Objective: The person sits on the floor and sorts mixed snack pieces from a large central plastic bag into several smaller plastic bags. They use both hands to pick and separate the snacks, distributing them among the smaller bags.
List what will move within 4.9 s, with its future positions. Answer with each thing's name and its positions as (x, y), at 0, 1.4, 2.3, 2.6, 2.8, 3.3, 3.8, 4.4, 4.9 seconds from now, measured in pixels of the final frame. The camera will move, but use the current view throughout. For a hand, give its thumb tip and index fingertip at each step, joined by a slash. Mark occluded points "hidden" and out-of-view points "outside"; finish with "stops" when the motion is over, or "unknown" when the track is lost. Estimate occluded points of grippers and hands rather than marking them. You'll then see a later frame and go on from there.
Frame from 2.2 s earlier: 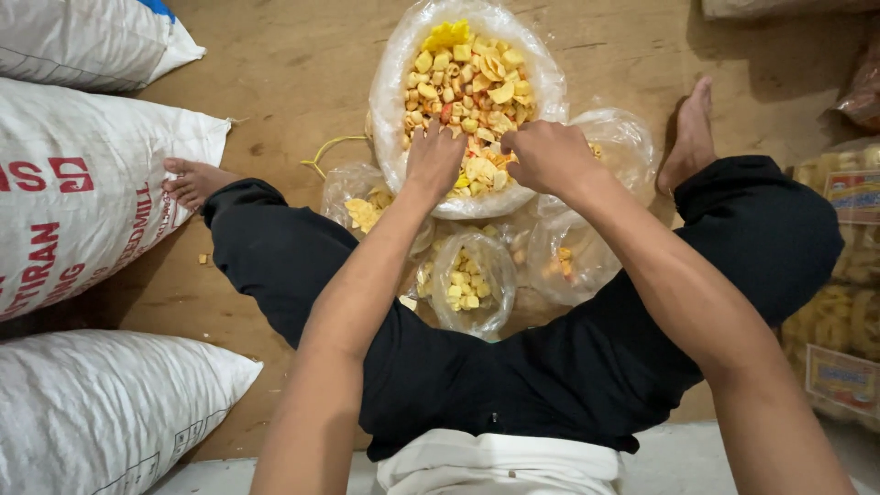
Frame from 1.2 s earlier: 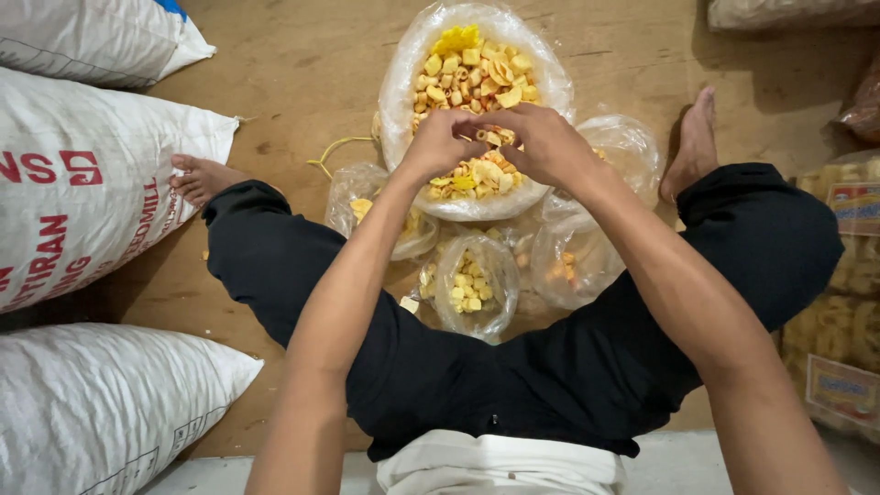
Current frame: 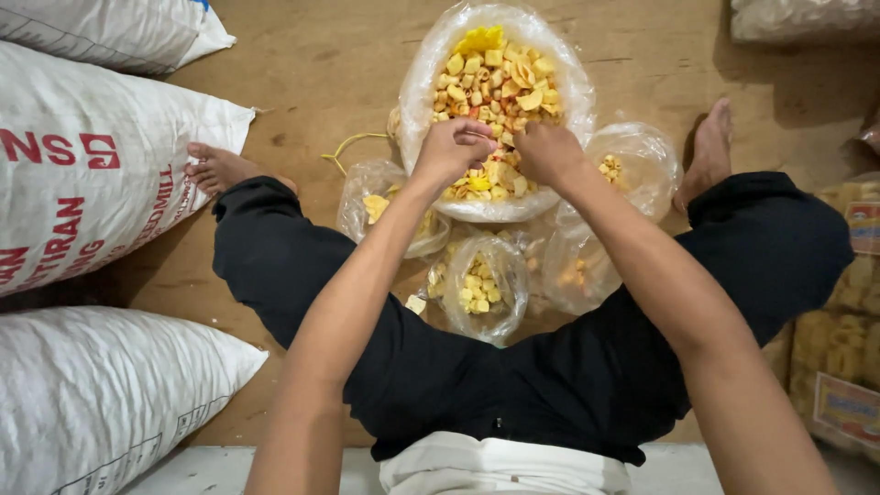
left hand: (493, 147)/(490, 129) (484, 156)/(485, 146) (469, 166)/(464, 159) (466, 163)/(461, 157) (469, 165)/(460, 156) (518, 149)/(507, 158) (454, 142)/(463, 149) (504, 137)/(506, 136) (473, 169)/(479, 150)
right hand: (526, 156)/(523, 147) (611, 167)/(615, 163) (559, 177)/(555, 167) (552, 172)/(547, 162) (544, 181)/(537, 171) (515, 164)/(511, 144) (611, 176)/(595, 165) (544, 161)/(534, 116) (516, 222)/(505, 215)

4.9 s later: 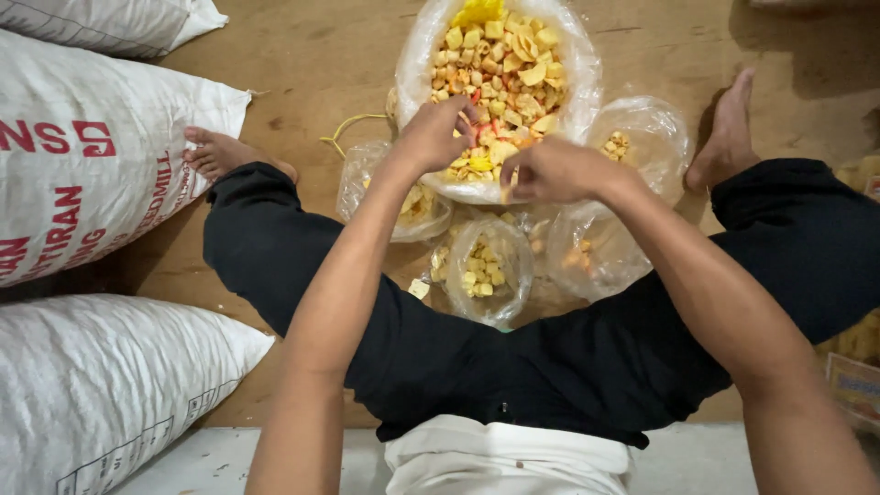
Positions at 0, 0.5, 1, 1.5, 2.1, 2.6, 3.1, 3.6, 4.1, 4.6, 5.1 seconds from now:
pale yellow rectangular snack piece: hidden hidden hidden (487, 106) (489, 97) (454, 62) (482, 89) (595, 147) (525, 244) hidden hidden
left hand: (472, 148)/(477, 127) (442, 156)/(453, 156) (436, 144)/(441, 145) (485, 109)/(487, 113) (493, 116)/(480, 103) (461, 77)/(447, 68) (488, 102)/(480, 94) (486, 102)/(483, 96) (482, 115)/(478, 113) (452, 158)/(455, 148) (443, 133)/(454, 128)
right hand: (516, 202)/(505, 195) (551, 125)/(524, 112) (541, 94)/(528, 81) (497, 104)/(493, 103) (497, 101)/(495, 91) (503, 157)/(496, 158) (490, 120)/(490, 71) (600, 159)/(589, 141) (542, 250)/(519, 232) (509, 175)/(485, 147) (512, 151)/(500, 141)

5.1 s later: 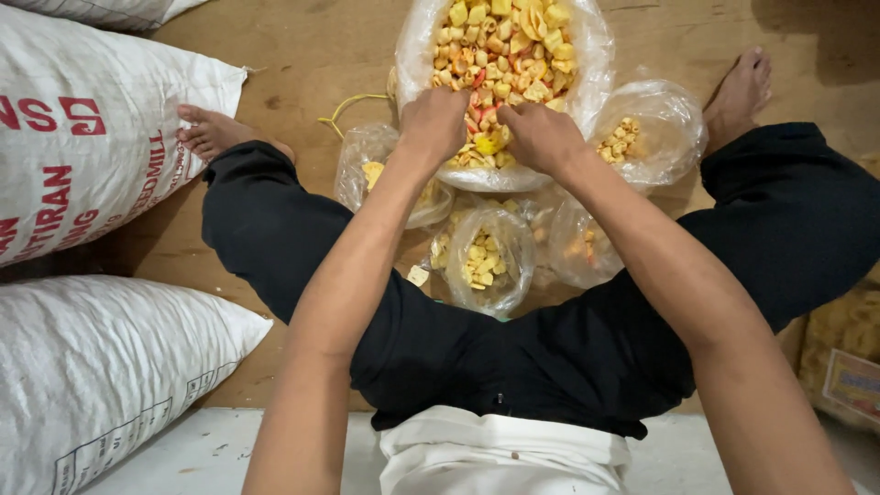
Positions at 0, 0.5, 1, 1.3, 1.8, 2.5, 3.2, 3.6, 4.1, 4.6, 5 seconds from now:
pale yellow flat chip: hidden (512, 111) (505, 82) (500, 80) (443, 109) hidden hidden hidden hidden hidden hidden
thin golden chip: hidden hidden hidden hidden (528, 58) (501, 92) hidden hidden hidden hidden hidden
left hand: (447, 116)/(459, 111) (477, 118)/(483, 107) (495, 107)/(496, 86) (499, 100)/(489, 85) (435, 120)/(445, 108) (489, 102)/(478, 110) (418, 162)/(412, 147) (427, 168)/(420, 155) (434, 135)/(429, 132) (454, 113)/(463, 107) (459, 118)/(477, 99)
right hand: (519, 136)/(507, 126) (513, 130)/(511, 104) (500, 94)/(517, 58) (496, 101)/(512, 66) (520, 69)/(531, 55) (494, 104)/(496, 91) (494, 127)/(481, 124) (494, 134)/(494, 130) (502, 109)/(504, 109) (636, 116)/(638, 134) (611, 111)/(608, 112)

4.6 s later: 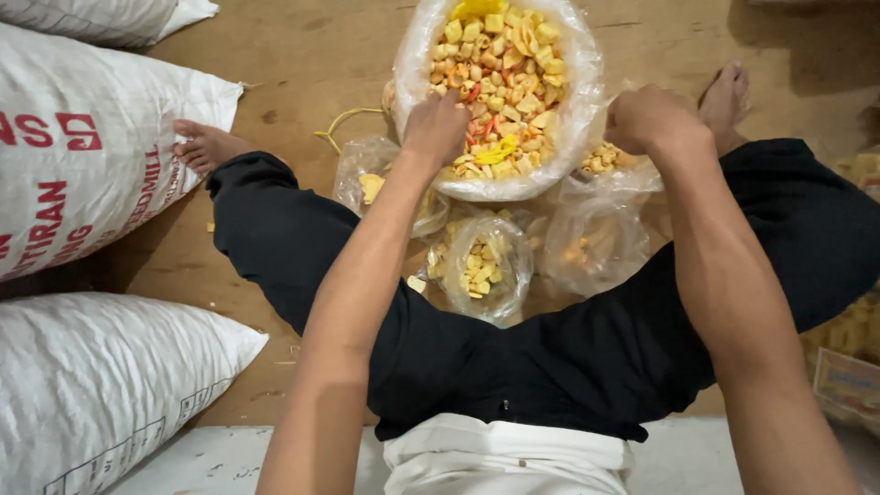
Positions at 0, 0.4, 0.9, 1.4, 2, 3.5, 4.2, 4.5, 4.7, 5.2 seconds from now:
left hand: (448, 130)/(457, 124) (453, 135)/(470, 117) (461, 137)/(459, 128) (453, 135)/(458, 140) (495, 114)/(496, 107) (460, 104)/(477, 86) (471, 115)/(484, 93) (460, 122)/(490, 83) (455, 124)/(493, 86) (466, 125)/(498, 89)
right hand: (622, 132)/(625, 149) (599, 128)/(596, 128) (511, 110)/(472, 82) (502, 113)/(494, 95) (552, 143)/(532, 133) (634, 150)/(629, 118) (567, 168)/(558, 146) (552, 161)/(541, 146) (551, 158)/(535, 143) (545, 159)/(534, 142)

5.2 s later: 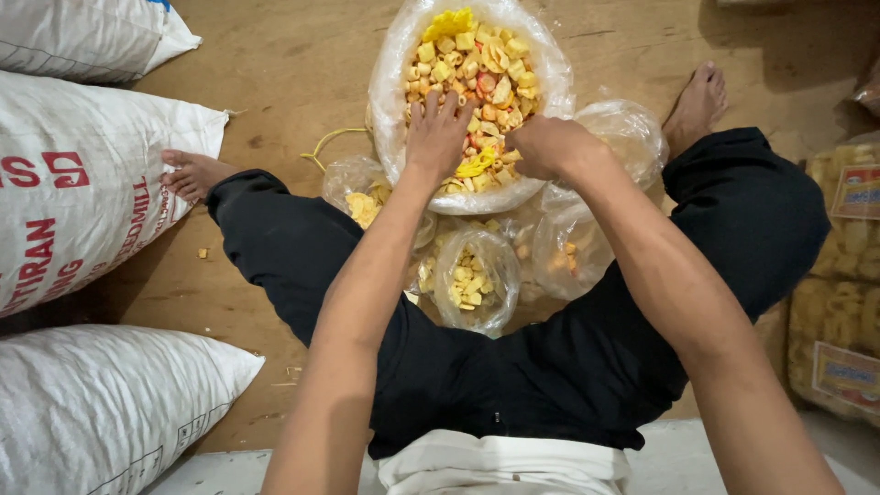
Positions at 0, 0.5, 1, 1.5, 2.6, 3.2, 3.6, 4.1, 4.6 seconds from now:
left hand: (445, 137)/(474, 100) (524, 134)/(528, 107) (449, 127)/(445, 98) (455, 121)/(450, 108) (456, 154)/(458, 159) (481, 173)/(466, 165) (484, 266)/(462, 260) (434, 182)/(421, 195) (437, 154)/(440, 165)
right hand: (521, 166)/(510, 150) (530, 120)/(526, 127) (583, 150)/(576, 121) (546, 143)/(536, 122) (595, 159)/(601, 131) (552, 143)/(551, 125) (532, 119)/(516, 108) (508, 122)/(504, 116) (579, 135)/(570, 142)

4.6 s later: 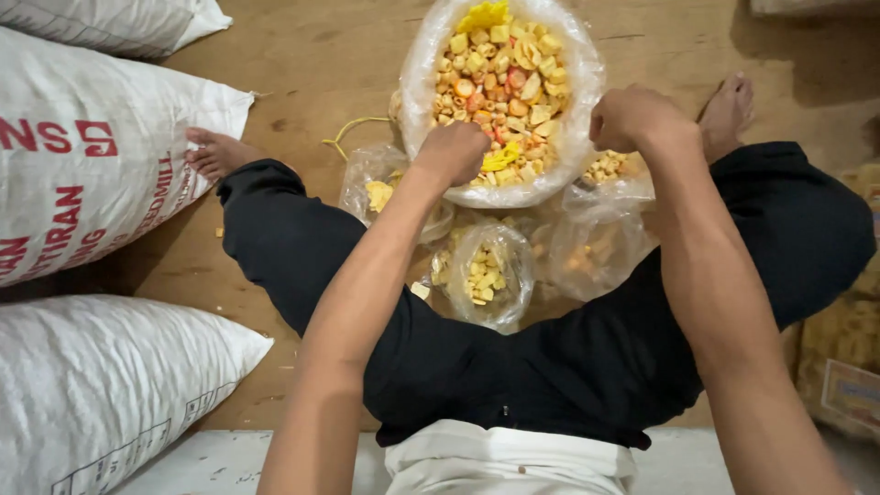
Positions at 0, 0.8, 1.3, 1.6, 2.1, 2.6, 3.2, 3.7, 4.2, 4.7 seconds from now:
small cream chip piece: hidden hidden hidden hidden hidden hidden hidden hidden (508, 110) (492, 122)
left hand: (464, 149)/(467, 160) (502, 142)/(502, 137) (470, 147)/(473, 154) (490, 169)/(490, 172) (483, 168)/(478, 171) (480, 155)/(482, 169) (497, 105)/(500, 102) (497, 107)/(488, 116) (412, 160)/(410, 154) (490, 133)/(478, 141)
right hand: (611, 137)/(600, 145) (543, 132)/(538, 126) (536, 142)/(531, 155) (531, 170)/(532, 162) (531, 144)/(531, 142) (533, 143)/(535, 143) (519, 120)/(521, 119) (498, 135)/(494, 128) (505, 119)/(497, 100) (485, 136)/(490, 120)

